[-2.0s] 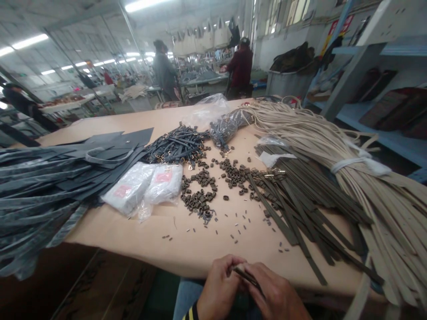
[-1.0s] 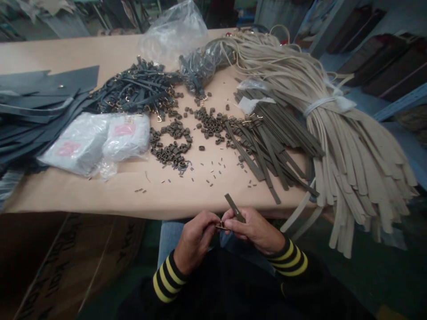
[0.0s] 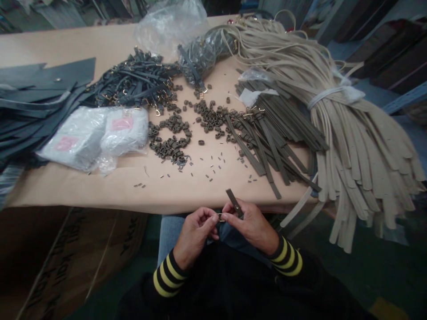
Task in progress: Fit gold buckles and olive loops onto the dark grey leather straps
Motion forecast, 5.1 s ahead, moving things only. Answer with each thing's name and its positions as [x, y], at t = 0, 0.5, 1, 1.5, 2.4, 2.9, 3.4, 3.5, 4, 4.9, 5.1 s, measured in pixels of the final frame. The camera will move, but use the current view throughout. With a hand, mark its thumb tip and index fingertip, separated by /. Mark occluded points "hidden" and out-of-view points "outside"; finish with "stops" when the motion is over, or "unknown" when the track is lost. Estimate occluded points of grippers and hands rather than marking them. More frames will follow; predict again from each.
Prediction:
dark olive-grey leather strap with buckle: [236, 204] [234, 209] [232, 217] [228, 219] [230, 232] [223, 230] [231, 230] [231, 230] [227, 230] [226, 231] [225, 233]
gold buckle: [221, 217] [221, 213] [222, 221] [219, 223] [226, 230] [223, 232] [224, 230] [224, 229] [228, 235] [229, 227] [227, 228]
left hand: [220, 215]/[217, 220] [221, 224]/[227, 223] [224, 222]/[220, 227] [219, 216]/[215, 226] [225, 221]/[225, 229] [226, 223]/[219, 227] [223, 217]/[217, 227] [221, 218]/[216, 227] [227, 226]/[222, 232] [221, 224]/[218, 235] [225, 226]/[222, 233]
right hand: [223, 214]/[224, 215] [222, 215]/[225, 227] [222, 225]/[229, 242] [233, 221]/[235, 232] [232, 231]/[234, 242] [225, 228]/[226, 235] [222, 235]/[220, 226] [224, 234]/[220, 225] [227, 227]/[224, 227] [228, 229]/[231, 233] [227, 226]/[230, 232]

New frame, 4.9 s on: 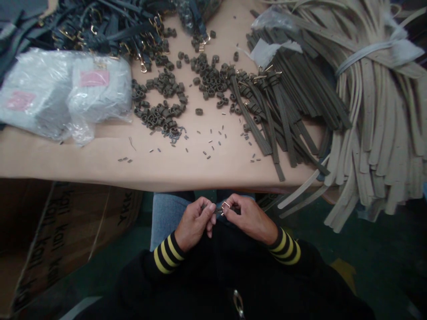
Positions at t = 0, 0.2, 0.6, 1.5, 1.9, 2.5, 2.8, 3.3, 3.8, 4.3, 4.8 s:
dark olive-grey leather strap with buckle: [221, 211] [219, 213] [220, 211] [219, 213] [236, 214] [232, 216] [230, 218] [224, 221] [226, 217] [223, 215] [226, 224]
gold buckle: [225, 207] [222, 208] [223, 207] [218, 212] [216, 208] [225, 214] [224, 218] [222, 220] [222, 216] [223, 210] [224, 222]
left hand: [217, 204]/[213, 215] [221, 207]/[217, 213] [226, 210]/[221, 212] [219, 207]/[212, 208] [218, 205]/[212, 205] [223, 211]/[219, 211] [221, 213]/[219, 215] [220, 214]/[219, 217] [222, 214]/[217, 214] [222, 213]/[222, 215] [228, 223]/[226, 223]
right hand: [223, 209]/[226, 213] [222, 206]/[225, 212] [224, 205]/[226, 212] [216, 207]/[221, 209] [257, 205]/[259, 204] [224, 219]/[222, 215] [225, 219]/[225, 223] [224, 223]/[226, 226] [224, 218]/[224, 222] [222, 212]/[226, 215] [218, 220]/[226, 222]

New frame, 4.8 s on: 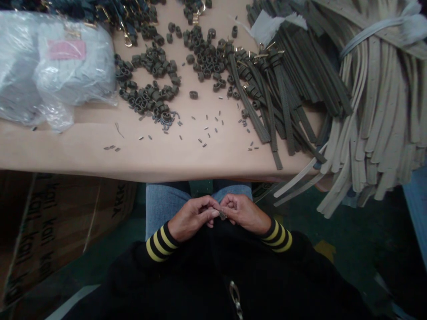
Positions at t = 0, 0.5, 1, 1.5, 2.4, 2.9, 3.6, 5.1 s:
gold buckle: [221, 212] [218, 208] [215, 206] [216, 209] [213, 212] [213, 213] [210, 212] [212, 217]
left hand: [224, 213]/[222, 213] [220, 210]/[214, 211] [217, 208]/[211, 208] [217, 212]/[212, 211] [213, 214]/[209, 216] [210, 213]/[210, 217] [213, 211]/[210, 214] [212, 220]/[207, 219]
right hand: [215, 209]/[222, 211] [218, 215]/[219, 211] [218, 212]/[219, 208] [215, 210]/[217, 209] [213, 215]/[219, 217] [215, 216]/[219, 216] [217, 213]/[216, 214] [219, 218]/[217, 217]

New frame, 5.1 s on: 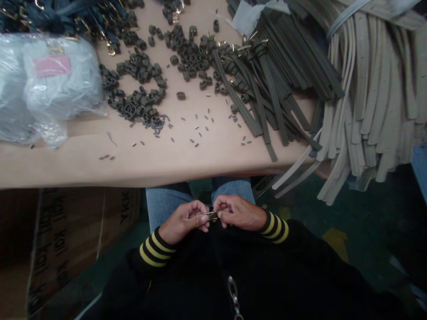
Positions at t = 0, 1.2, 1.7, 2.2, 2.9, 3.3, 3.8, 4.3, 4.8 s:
dark olive-grey leather strap with buckle: [216, 215] [215, 216] [218, 213] [224, 207] [208, 207] [203, 146] [199, 145] [183, 157] [189, 162]
gold buckle: [211, 216] [209, 218] [207, 212] [206, 210] [197, 207] [163, 165] [164, 163] [171, 166] [179, 167]
small olive loop: [181, 95] [181, 95] [181, 95] [181, 95] [181, 95] [181, 95] [181, 98] [185, 158] [190, 161]
left hand: [211, 219]/[207, 218] [208, 219]/[202, 219] [217, 215]/[207, 211] [212, 207]/[207, 213] [197, 203]/[199, 209] [162, 163]/[168, 173] [163, 160]/[169, 172] [174, 162]/[176, 171] [179, 165]/[181, 173]
right hand: [219, 216]/[217, 215] [217, 221]/[224, 225] [215, 217]/[222, 220] [225, 215]/[216, 201] [211, 213]/[209, 211] [181, 111]/[179, 112] [180, 99]/[178, 100] [192, 151]/[179, 157] [191, 158]/[188, 159]

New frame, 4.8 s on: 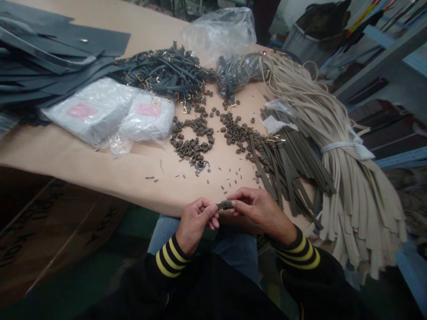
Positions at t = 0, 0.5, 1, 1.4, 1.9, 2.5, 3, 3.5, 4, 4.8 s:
dark olive-grey leather strap with buckle: [228, 205] [226, 206] [226, 214] [230, 210] [231, 224] [229, 239] [230, 244] [225, 248] [281, 161] [276, 175]
gold buckle: [218, 207] [218, 208] [224, 213] [220, 208] [221, 224] [221, 237] [224, 243] [222, 248] [280, 142] [271, 140]
small olive loop: [227, 204] [225, 206] [227, 213] [227, 205] [227, 223] [228, 238] [229, 243] [227, 246] hidden hidden
left hand: [219, 205]/[216, 212] [221, 207]/[221, 208] [227, 214]/[230, 207] [222, 209]/[222, 203] [225, 223]/[227, 221] [224, 235]/[224, 235] [226, 239]/[228, 240] [229, 243]/[229, 248] [222, 182]/[222, 175] [232, 185]/[231, 184]
right hand: [230, 203]/[226, 203] [229, 206]/[224, 205] [231, 209]/[230, 208] [228, 218]/[225, 213] [228, 230]/[224, 215] [236, 240]/[234, 240] [234, 244]/[232, 245] [232, 252]/[234, 257] [282, 148]/[279, 157] [276, 202]/[276, 208]

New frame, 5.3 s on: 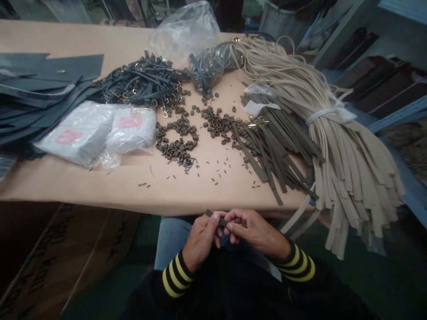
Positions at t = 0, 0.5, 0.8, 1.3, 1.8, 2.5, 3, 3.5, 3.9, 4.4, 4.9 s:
plain dark olive-grey leather strap: [220, 221] [218, 232] [226, 226] [218, 223] [210, 231] [212, 236] [209, 227] [207, 228] [222, 230] [232, 209] [221, 187]
small olive loop: hidden hidden hidden hidden hidden hidden hidden hidden hidden [185, 157] [207, 180]
left hand: [217, 210]/[223, 219] [219, 218]/[217, 233] [189, 210]/[185, 222] [205, 219]/[209, 217] [206, 216]/[206, 232] [211, 236]/[218, 238] [200, 229]/[204, 227] [201, 219]/[203, 233] [216, 230]/[220, 237] [185, 164]/[189, 168] [206, 179]/[204, 184]
right hand: [226, 227]/[228, 229] [218, 235]/[219, 234] [245, 232]/[237, 229] [224, 233]/[229, 241] [212, 237]/[213, 236] [212, 237]/[212, 236] [214, 235]/[216, 235] [210, 230]/[214, 233] [226, 229]/[230, 244] [235, 209]/[236, 221] [221, 189]/[222, 200]

